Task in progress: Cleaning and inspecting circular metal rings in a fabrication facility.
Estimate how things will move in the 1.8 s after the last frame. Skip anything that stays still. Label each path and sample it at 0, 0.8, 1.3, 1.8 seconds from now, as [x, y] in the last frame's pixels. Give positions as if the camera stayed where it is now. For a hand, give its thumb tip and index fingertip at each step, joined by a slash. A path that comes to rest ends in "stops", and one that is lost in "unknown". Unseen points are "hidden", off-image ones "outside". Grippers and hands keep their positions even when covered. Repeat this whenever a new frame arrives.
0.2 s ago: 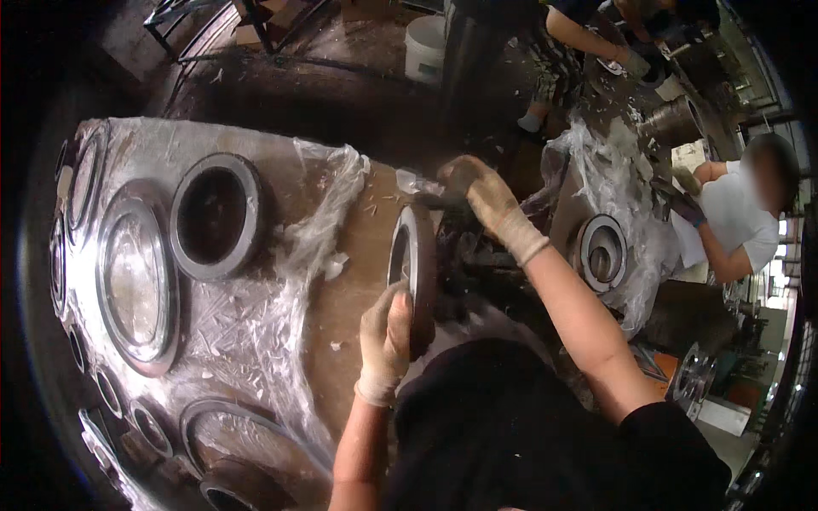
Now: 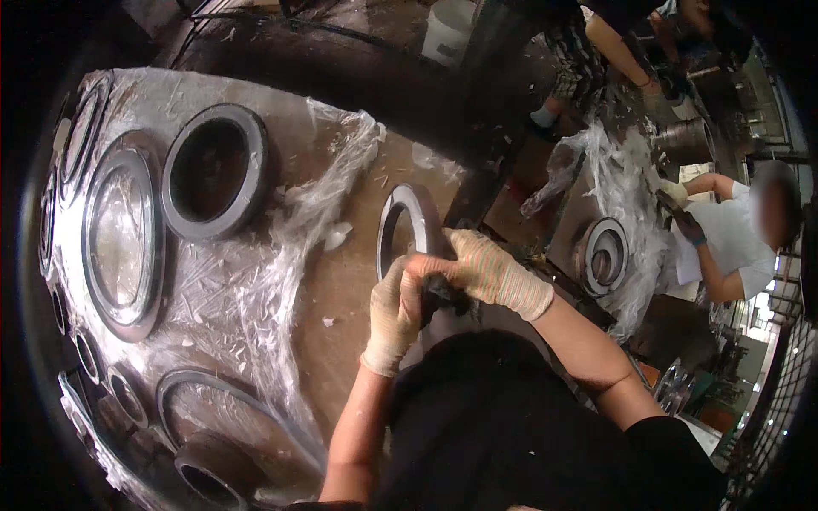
small metal ring: [410, 249] [399, 260] [431, 259] [437, 262]
dark cleaning rag: [444, 293] [444, 294] [449, 311] [435, 302]
left hand: [414, 264]/[425, 260] [395, 270]/[395, 262] [422, 255]/[426, 241] [443, 312]/[438, 280]
right hand: [418, 265]/[422, 246] [449, 288]/[421, 244] [450, 281]/[423, 274] [450, 273]/[430, 279]

